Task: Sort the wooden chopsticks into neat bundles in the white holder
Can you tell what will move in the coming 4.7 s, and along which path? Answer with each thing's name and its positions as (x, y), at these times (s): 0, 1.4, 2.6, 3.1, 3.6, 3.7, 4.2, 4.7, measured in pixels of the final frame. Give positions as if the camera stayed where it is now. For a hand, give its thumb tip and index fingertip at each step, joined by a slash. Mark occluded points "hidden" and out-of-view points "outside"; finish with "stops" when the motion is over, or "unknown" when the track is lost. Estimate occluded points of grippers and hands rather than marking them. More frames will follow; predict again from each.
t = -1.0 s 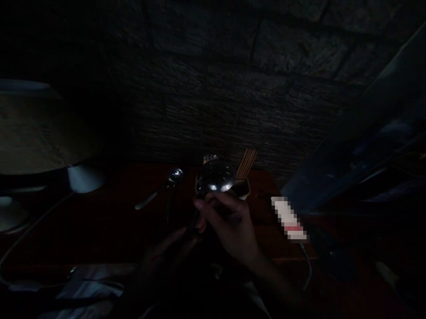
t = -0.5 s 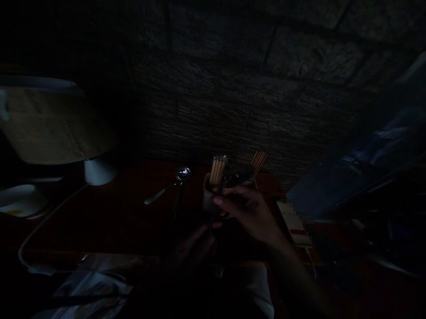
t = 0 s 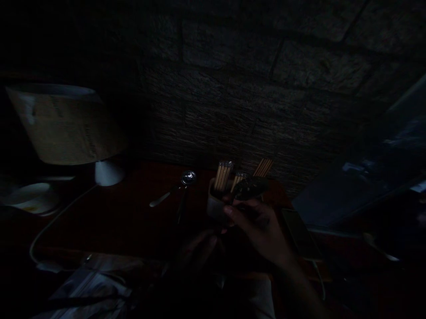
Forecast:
perforated steel ladle: (245, 191) (228, 195) (215, 195) (231, 203) (246, 209) (261, 218) (262, 210) (274, 214)
steel soup ladle: (186, 184) (179, 173) (211, 200) (230, 206) (248, 211) (265, 219) (264, 211) (276, 215)
left hand: (211, 240)/(215, 230) (170, 224)/(178, 217) (191, 248)/(190, 233) unknown
right hand: (226, 210)/(228, 205) (207, 216)/(211, 211) (211, 244)/(210, 218) (307, 249)/(307, 241) (259, 253)/(254, 234) (249, 247)/(242, 228) (245, 221)/(233, 219) (260, 222)/(243, 221)

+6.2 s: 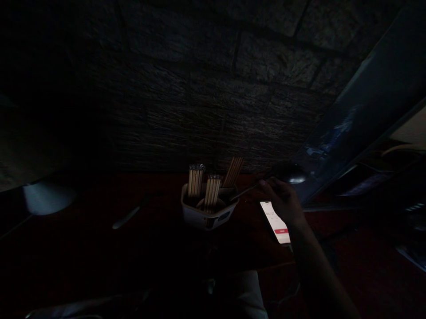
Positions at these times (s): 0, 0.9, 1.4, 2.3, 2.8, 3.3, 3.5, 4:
perforated steel ladle: (282, 175) (259, 187) (259, 190) (260, 192) stops
steel soup ladle: (280, 176) (258, 189) (258, 192) (259, 194) stops
left hand: (224, 190)/(229, 189) (217, 195)/(222, 197) (217, 194)/(223, 195) (210, 243)/(213, 236) (208, 247)/(212, 238) unknown
right hand: (259, 183)/(260, 190) (242, 192)/(242, 194) (240, 195)/(242, 195) (240, 200)/(245, 199) (240, 200)/(244, 200) (241, 202)/(245, 202) (241, 201)/(244, 201) (243, 197)/(246, 197)

